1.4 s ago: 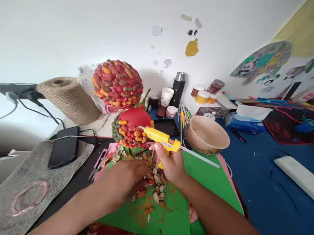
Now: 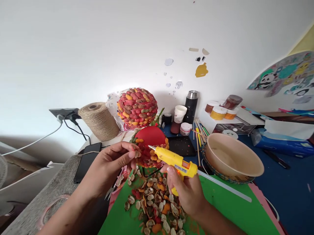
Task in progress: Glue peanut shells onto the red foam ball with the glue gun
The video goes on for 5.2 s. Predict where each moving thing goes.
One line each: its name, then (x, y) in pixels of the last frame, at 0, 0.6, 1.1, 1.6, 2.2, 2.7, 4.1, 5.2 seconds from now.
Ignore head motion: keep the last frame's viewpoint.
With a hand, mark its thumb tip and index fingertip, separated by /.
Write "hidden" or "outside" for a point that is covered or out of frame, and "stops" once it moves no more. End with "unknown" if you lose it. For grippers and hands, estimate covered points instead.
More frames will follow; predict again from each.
yellow hot glue gun: (175, 162) (169, 167) stops
brown painted peanut shell: (137, 153) (139, 152) (139, 155) (139, 154) (142, 156) stops
left hand: (137, 152)/(136, 153) (141, 152)/(141, 153) (144, 156)/(141, 154) (142, 154)/(139, 153) (147, 157)/(141, 154) (145, 158)/(142, 155) (152, 159)/(144, 157) (148, 158)/(143, 157)
right hand: (166, 165)/(163, 182) (162, 170)/(158, 180) (158, 171)/(154, 184) (157, 172)/(157, 188) (157, 170)/(152, 183) (157, 170)/(161, 186) (159, 172)/(151, 175) (159, 172)/(154, 179)

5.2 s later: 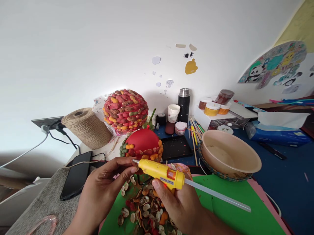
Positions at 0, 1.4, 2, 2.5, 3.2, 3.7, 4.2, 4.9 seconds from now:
brown painted peanut shell: (134, 164) (134, 163) (132, 162) (130, 161) stops
left hand: (139, 166)/(135, 164) (139, 165)/(135, 163) (134, 165)/(131, 162) (132, 164)/(129, 160) (132, 162)/(129, 160) (132, 162)/(129, 160) (133, 162)/(128, 162) (132, 161)/(127, 160)

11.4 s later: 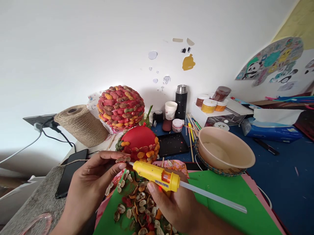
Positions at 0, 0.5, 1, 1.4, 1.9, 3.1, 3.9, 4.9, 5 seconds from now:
yellow hot glue gun: (156, 175) (152, 178) (172, 156) (175, 153) (173, 155) (168, 159) (167, 160) (168, 161) (170, 160)
brown painted peanut shell: (124, 159) (102, 148) (87, 142) (130, 146) hidden hidden hidden (127, 150) (127, 150)
left hand: (125, 161)/(121, 158) (100, 149)/(96, 149) (93, 142)/(94, 137) (130, 147)/(135, 144) (130, 145)/(136, 147) (130, 146)/(136, 146) (128, 146)/(134, 147) (122, 148)/(124, 146) (107, 149)/(112, 144)
right hand: (148, 183)/(147, 193) (146, 187)/(140, 192) (165, 161)/(161, 177) (169, 156)/(164, 171) (168, 158)/(162, 173) (161, 163)/(160, 176) (157, 164)/(160, 179) (160, 165)/(157, 176) (163, 165)/(156, 172)

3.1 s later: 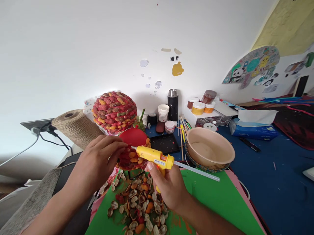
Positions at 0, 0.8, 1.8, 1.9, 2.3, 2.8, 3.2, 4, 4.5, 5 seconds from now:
yellow hot glue gun: (155, 157) (154, 158) (155, 159) (157, 158) (160, 156) (158, 158) (160, 157) (158, 159) (156, 160) (161, 154)
pile of painted peanut shells: (139, 203) (139, 203) (139, 203) (139, 203) (139, 203) (139, 203) (139, 203) (139, 203) (139, 203) (153, 210)
left hand: (121, 146)/(127, 146) (119, 147)/(126, 148) (114, 148)/(116, 147) (100, 149)/(104, 145) (115, 179)/(119, 183) (122, 192)/(127, 193) (119, 190)/(122, 193) (124, 186)/(125, 189) (138, 204)/(145, 196) (154, 204)/(162, 204)
right hand: (147, 160)/(148, 173) (144, 161)/(148, 176) (145, 162)/(146, 173) (148, 161)/(145, 170) (151, 160)/(153, 178) (149, 163)/(152, 180) (151, 162)/(155, 180) (148, 165)/(149, 175) (143, 166)/(145, 170) (151, 159)/(153, 167)

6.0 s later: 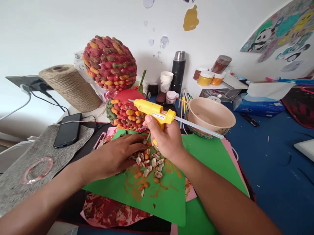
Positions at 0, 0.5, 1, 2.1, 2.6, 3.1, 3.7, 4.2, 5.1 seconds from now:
yellow hot glue gun: (155, 112) (156, 111) (155, 110) (155, 111) (162, 108) (166, 107) (170, 105) (167, 106) (163, 109)
olive green painted peanut shell: hidden hidden hidden (122, 166) (108, 104) (119, 92) (109, 87) (84, 82) (108, 84)
pile of painted peanut shells: (143, 163) (141, 161) (140, 161) (137, 159) stops
left hand: (135, 158)/(149, 151) (137, 149)/(148, 141) (129, 148)/(139, 143) (121, 165)/(125, 168) (110, 104)/(111, 102) (120, 92)/(117, 89) (113, 87)/(109, 88) (86, 80)/(82, 80) (111, 81)/(111, 86)
right hand: (141, 113)/(145, 126) (142, 112)/(146, 125) (143, 114)/(145, 126) (143, 115)/(145, 127) (152, 109)/(150, 125) (158, 106)/(150, 121) (162, 105)/(154, 121) unknown

